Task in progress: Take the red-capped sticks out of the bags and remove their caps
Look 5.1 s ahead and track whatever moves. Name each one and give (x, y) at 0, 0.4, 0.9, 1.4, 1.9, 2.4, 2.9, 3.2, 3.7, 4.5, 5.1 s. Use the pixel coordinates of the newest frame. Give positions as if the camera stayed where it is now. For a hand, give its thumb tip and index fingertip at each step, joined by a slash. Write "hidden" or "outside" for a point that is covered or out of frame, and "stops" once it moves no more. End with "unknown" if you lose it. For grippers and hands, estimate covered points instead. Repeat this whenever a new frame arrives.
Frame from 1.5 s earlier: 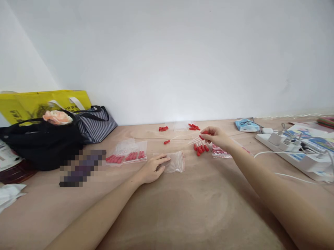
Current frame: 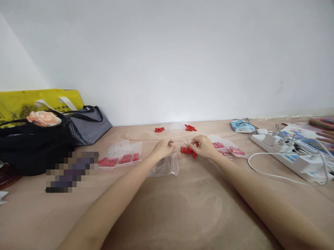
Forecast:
clear zip bag: (166, 165) (169, 166) (164, 169) (121, 148) stops
clear zip bag: (130, 154) (130, 154) (130, 154) (130, 154) (132, 155) (166, 156) (166, 156) (166, 155) (159, 156) (158, 155) (163, 160)
left hand: (174, 147)/(174, 144) (166, 172)/(168, 161) (164, 159)/(161, 158) (119, 145)/(114, 140) (126, 165)/(128, 168) (167, 168)/(167, 171) (168, 168)/(169, 170) (168, 168)/(167, 170) (166, 164)/(165, 168) (165, 164)/(166, 168) (159, 159)/(161, 157)
right hand: (188, 145)/(192, 148) (174, 171)/(172, 167) (182, 166)/(179, 166) (182, 166)/(180, 166) (183, 166)/(180, 167) (180, 166)/(178, 164) (178, 165)/(176, 166) (178, 166)/(176, 167) (172, 162)/(170, 165) (170, 164)/(170, 167) (173, 165)/(174, 166)

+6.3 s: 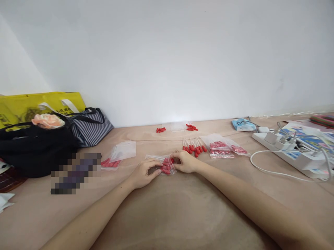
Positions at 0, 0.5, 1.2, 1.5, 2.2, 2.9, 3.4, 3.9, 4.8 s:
bunch of red-capped sticks: (168, 162) (167, 163) (181, 164) (182, 165) (188, 165) (199, 146) (199, 144) (198, 146) (196, 147)
right hand: (174, 166)/(169, 163) (172, 167)/(166, 165) (186, 167)/(179, 164) (185, 175)/(180, 161) (188, 172)/(183, 163) (197, 149)/(195, 147) (198, 144)/(195, 146) (191, 150)/(195, 147) (198, 152)/(192, 145)

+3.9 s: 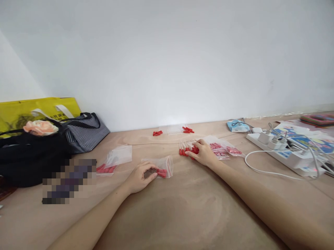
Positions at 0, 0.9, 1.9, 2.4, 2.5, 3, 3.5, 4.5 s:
bunch of red-capped sticks: (161, 173) (161, 173) (162, 170) (167, 167) (167, 167) (171, 165) (209, 140) (199, 148)
left hand: (156, 173)/(159, 171) (157, 173)/(159, 171) (158, 172)/(161, 162) (158, 172)/(159, 160) (157, 173)/(159, 160) unknown
right hand: (187, 153)/(192, 150) (195, 155)/(189, 148) (167, 174)/(164, 174) (167, 174)/(165, 169) (169, 174)/(166, 169) (170, 172)/(169, 170) (207, 142)/(206, 139) (200, 152)/(198, 150)

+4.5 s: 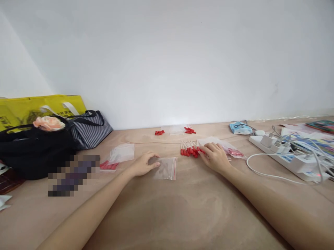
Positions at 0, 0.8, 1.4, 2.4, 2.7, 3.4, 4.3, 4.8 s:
clear zip bag: (164, 168) (128, 148) (133, 147) stops
clear zip bag: (110, 165) (110, 165) (111, 165) (163, 159) (161, 157) (163, 158) (162, 157) (159, 163)
left hand: (160, 163)/(160, 158) (124, 147)/(119, 143) (107, 172)/(107, 174) (170, 170)/(168, 168) (165, 168)/(166, 171) (166, 172)/(163, 173) (166, 168)/(166, 173) (157, 162)/(157, 166)
right hand: (201, 152)/(199, 150) (189, 173)/(188, 174) (189, 173)/(188, 174) (189, 167)/(190, 168) (176, 168)/(174, 165) (174, 168)/(172, 169) (170, 168)/(170, 172) (171, 172)/(170, 174)

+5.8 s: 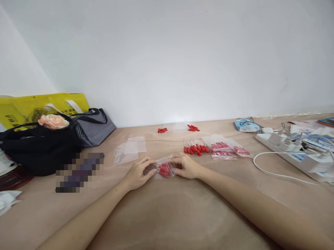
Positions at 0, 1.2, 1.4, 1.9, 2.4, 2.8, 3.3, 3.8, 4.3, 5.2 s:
bunch of red-capped sticks: (166, 167) (171, 163) (174, 162) (186, 164) (180, 144) (180, 145) (180, 146) (180, 146) (180, 149) (180, 149)
bunch of red-capped sticks: (163, 174) (161, 174) (161, 174) (161, 174) (162, 174) (162, 174) (162, 174) (162, 174) (162, 174) (174, 169)
right hand: (173, 171)/(165, 166) (170, 168)/(170, 168) (173, 168)/(174, 163) (186, 165)/(187, 163) (181, 147)/(178, 145) (180, 150)/(178, 151) (180, 153)/(179, 152) (180, 154)/(179, 154) (182, 162)/(180, 162) (174, 174)/(173, 173)

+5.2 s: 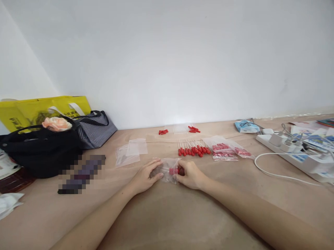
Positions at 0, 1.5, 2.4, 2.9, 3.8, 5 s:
clear zip bag: (166, 170) (162, 172) (131, 151) (127, 156) stops
clear zip bag of red-capped sticks: (219, 144) (219, 144) (219, 144) (216, 145) (174, 177) (175, 183)
bunch of red-capped sticks: (176, 171) (188, 148) (190, 150) stops
left hand: (162, 174)/(165, 163) (157, 172)/(153, 164) (143, 151)/(140, 145) (151, 160)/(151, 155) (158, 164)/(161, 161) (184, 172)/(186, 175)
right hand: (176, 176)/(175, 175) (188, 156)/(184, 153) (195, 170)/(191, 170) (219, 151)/(216, 149) (180, 161)/(182, 165) (187, 176)/(185, 165)

